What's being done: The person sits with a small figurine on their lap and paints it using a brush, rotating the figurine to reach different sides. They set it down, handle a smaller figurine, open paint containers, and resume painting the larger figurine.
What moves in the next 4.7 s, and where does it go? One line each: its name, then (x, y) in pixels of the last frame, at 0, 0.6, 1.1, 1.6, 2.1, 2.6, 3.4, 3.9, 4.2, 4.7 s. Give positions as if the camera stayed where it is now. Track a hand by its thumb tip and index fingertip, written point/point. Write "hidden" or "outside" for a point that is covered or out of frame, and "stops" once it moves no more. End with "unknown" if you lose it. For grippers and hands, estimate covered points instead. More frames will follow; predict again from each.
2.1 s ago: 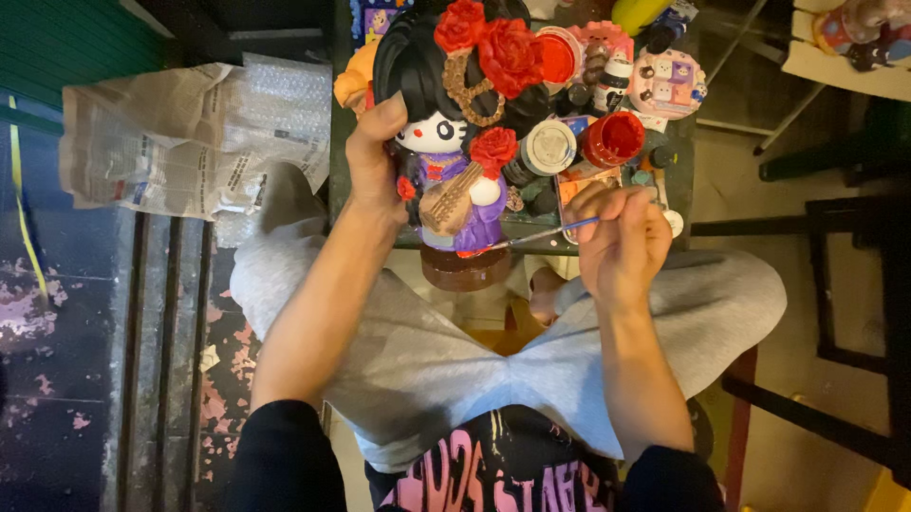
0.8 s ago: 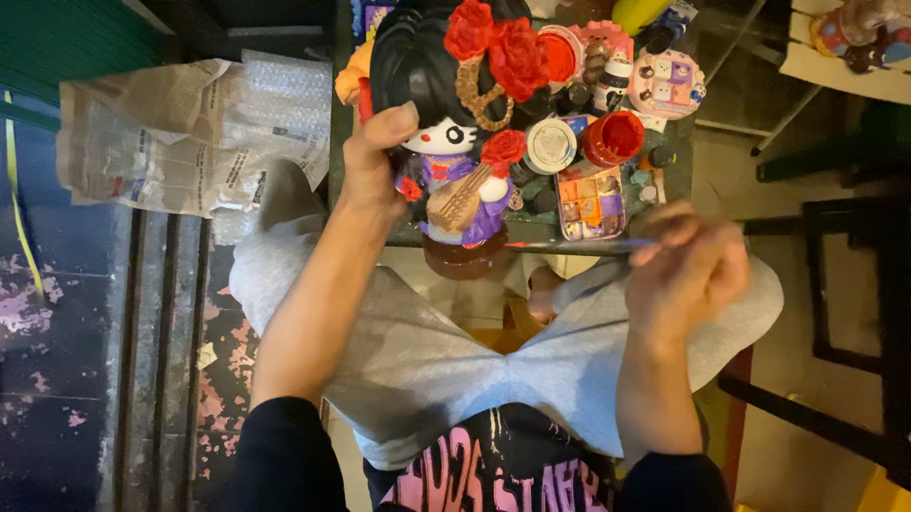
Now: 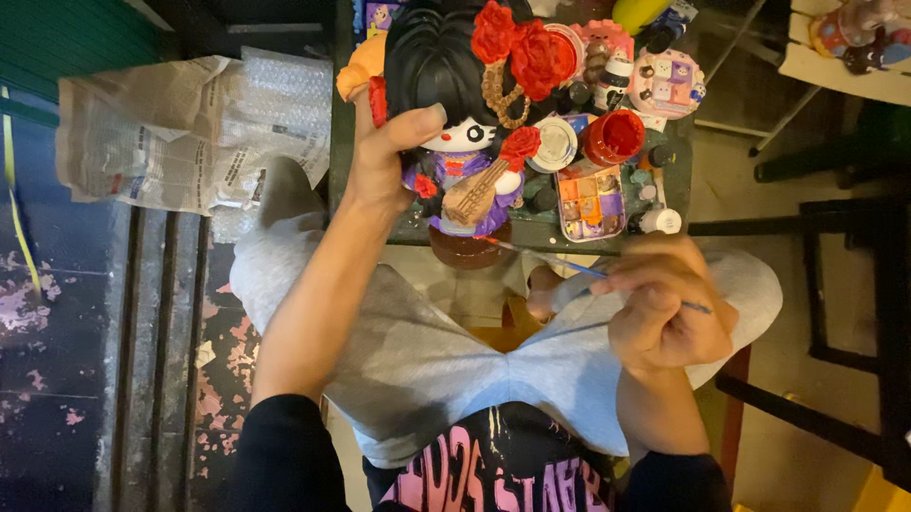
thin blue paintbrush: (595, 273) (573, 277) (597, 273) (595, 256) (593, 264) (596, 250) (592, 254) (595, 239) (593, 235) (585, 256)
left hand: (431, 118)/(434, 60) (435, 124)/(427, 63) (422, 109)/(430, 51) (409, 104)/(424, 56) (401, 106)/(425, 81) (402, 105)/(422, 75) (408, 110)/(427, 64) (423, 122)/(424, 55) stops
right hand: (659, 288)/(632, 266) (599, 287)/(588, 272) (656, 284)/(624, 263) (648, 267)/(621, 258) (655, 275)/(623, 258) (655, 260)/(622, 252) (658, 250)/(621, 245) (651, 226)/(619, 234) (653, 221)/(621, 228) (643, 245)/(612, 247)

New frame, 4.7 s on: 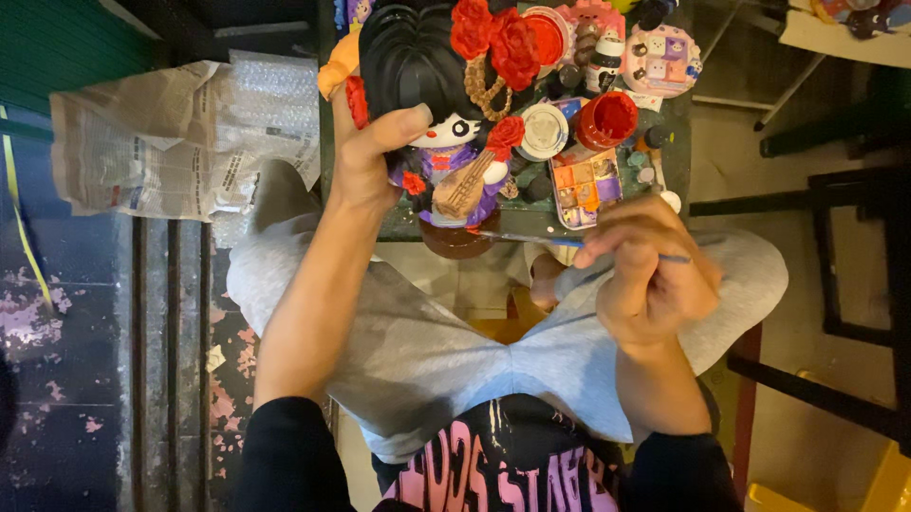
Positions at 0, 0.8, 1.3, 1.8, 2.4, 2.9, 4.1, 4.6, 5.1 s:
black-haired doll figurine with red roses: (448, 119) (439, 123) (429, 129) (427, 128) (416, 124) (411, 126) (422, 124) stops
thin blue paintbrush: (578, 245) (606, 224) (597, 220) (592, 236) (625, 239) (580, 270) (569, 296) (565, 297) (576, 286)
left hand: (416, 120)/(401, 45) (384, 116)/(417, 69) (369, 124)/(408, 81) (364, 123)/(405, 71) (318, 93)/(368, 56) (318, 91)/(369, 50) (339, 96)/(397, 46) (338, 101)/(391, 50) (338, 112)/(387, 56)
right hand: (635, 231)/(606, 234) (689, 211)/(646, 229) (671, 197)/(625, 218) (662, 214)/(623, 228) (744, 215)/(671, 244) (656, 298)/(611, 269) (639, 353)/(588, 300) (618, 353)/(583, 300) (641, 325)/(596, 285)

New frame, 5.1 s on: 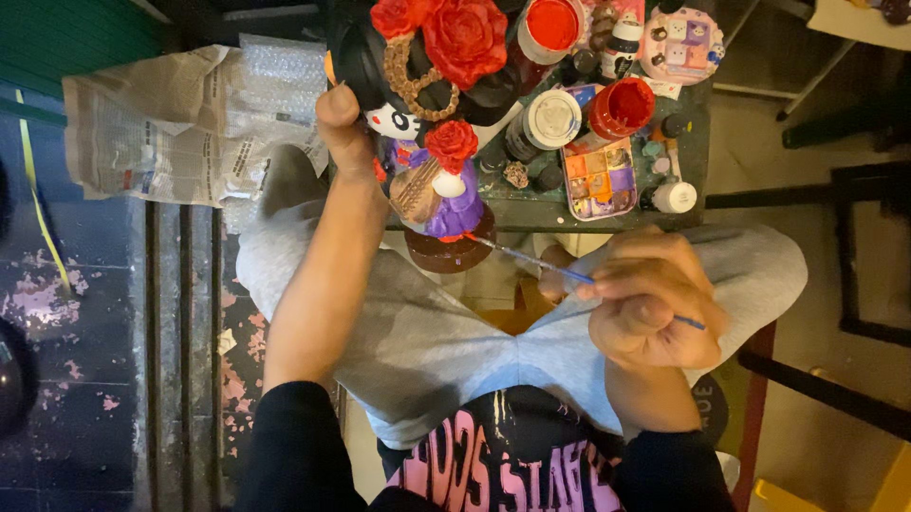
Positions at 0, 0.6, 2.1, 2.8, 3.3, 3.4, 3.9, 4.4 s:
black-haired doll figurine with red roses: (428, 118) (427, 121) (449, 118) (464, 123) (472, 123) stops
thin blue paintbrush: (584, 279) (599, 244) (654, 238) (597, 274) (557, 262) (556, 260) (564, 252) (564, 254)
left hand: (346, 98)/(397, 40) (341, 100)/(398, 48) (406, 120)/(411, 36) (504, 117)/(440, 39) (517, 111)/(448, 25) stops
right hand: (649, 320)/(605, 278) (680, 247)/(630, 242) (753, 235)/(701, 249) (674, 292)/(636, 275) (597, 277)/(584, 264) (599, 273)/(587, 261) (602, 256)/(591, 254) (597, 257)/(590, 255)

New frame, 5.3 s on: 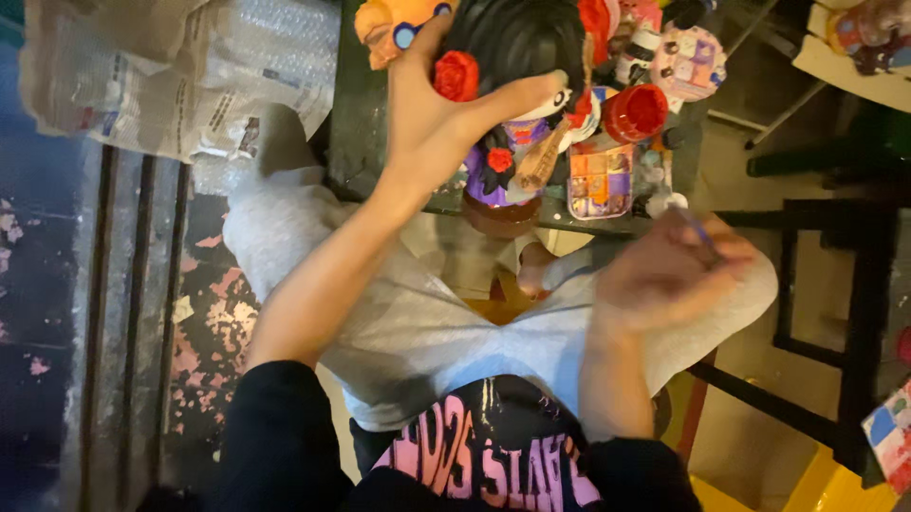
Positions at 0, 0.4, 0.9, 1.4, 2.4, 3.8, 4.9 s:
black-haired doll figurine with red roses: (515, 100) (532, 116) (574, 124) (541, 125) (497, 109) stops
thin blue paintbrush: (690, 220) (688, 142) (702, 150) (670, 123) (626, 287) (576, 270) (571, 273)
left hand: (542, 87)/(506, 23) (542, 103)/(521, 54) (563, 190)/(525, 62) (532, 167)/(485, 63) (540, 116)/(436, 35) (540, 111)/(442, 33) (540, 108)/(442, 34)
right hand: (744, 274)/(725, 249) (665, 258)/(679, 205) (684, 246)/(688, 200) (668, 223)/(665, 177) (682, 330)/(638, 294) (610, 294)/(586, 270) (605, 296)/(582, 272)

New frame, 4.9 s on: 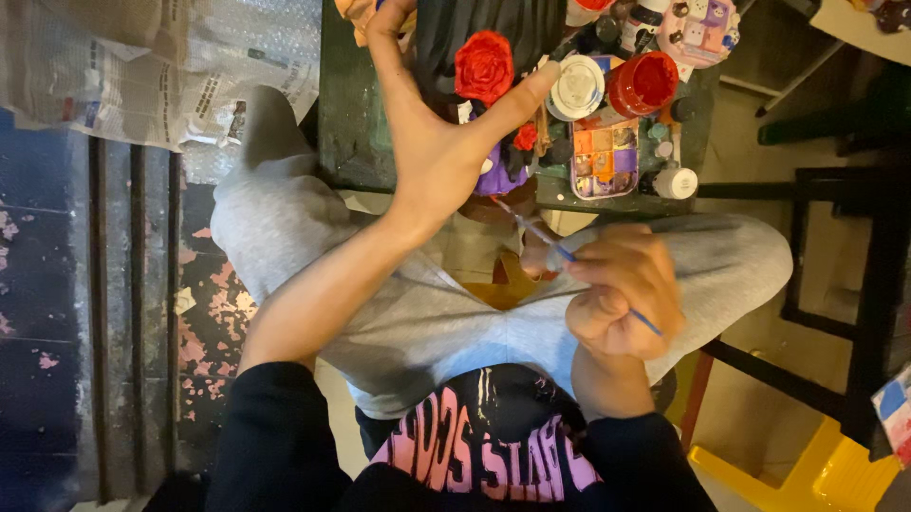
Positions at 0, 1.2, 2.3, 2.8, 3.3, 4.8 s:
thin blue paintbrush: (575, 263) (570, 266) (581, 256) (600, 237) (604, 235) (614, 257)
left hand: (539, 86)/(430, 8) (538, 83)/(429, 2) (546, 94)/(424, 2) (548, 95)/(427, 5) (546, 94)/(429, 3) (522, 96)/outside
right hand: (611, 288)/(586, 260) (593, 293)/(578, 262) (602, 263)/(586, 243) (639, 240)/(608, 231) (642, 239)/(612, 230) (657, 280)/(621, 252)

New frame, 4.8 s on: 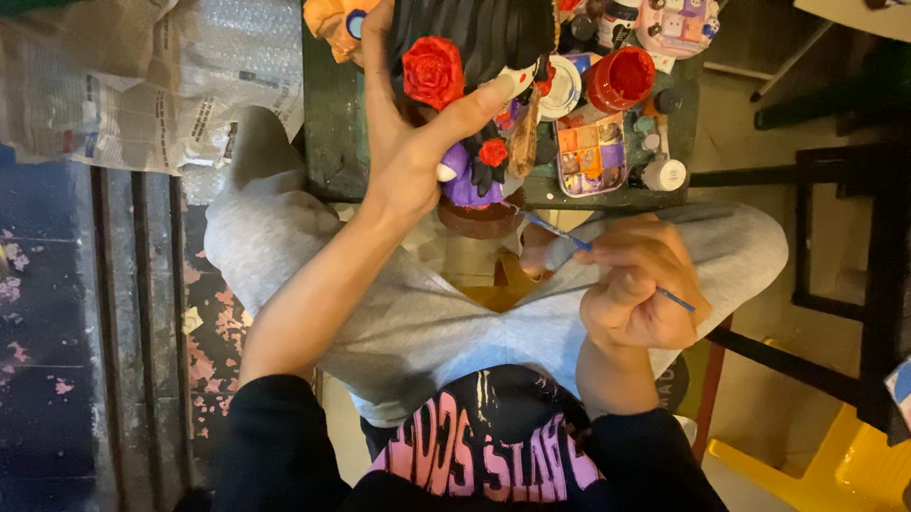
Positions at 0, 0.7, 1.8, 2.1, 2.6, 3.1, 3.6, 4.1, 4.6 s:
black-haired doll figurine with red roses: (474, 92) (474, 93) (479, 110) (481, 109) (481, 101) (477, 90) (474, 91) stops
thin blue paintbrush: (596, 253) (594, 252) (594, 281) (591, 274) (594, 264) (580, 260) (564, 262) (559, 252) (553, 253)
left hand: (496, 101)/(416, 1) (500, 99)/outside (442, 130)/(466, 55) (452, 126)/(459, 53) (469, 116)/(434, 9) (484, 99)/outside (499, 96)/(404, 7) (493, 92)/(401, 9) (505, 87)/(398, 10)
right hand: (637, 274)/(606, 248) (636, 276)/(605, 254) (620, 300)/(594, 266) (621, 284)/(596, 263) (631, 278)/(603, 255) (617, 276)/(589, 254) (586, 278)/(569, 251) (590, 272)/(572, 252) (568, 261)/(559, 244)

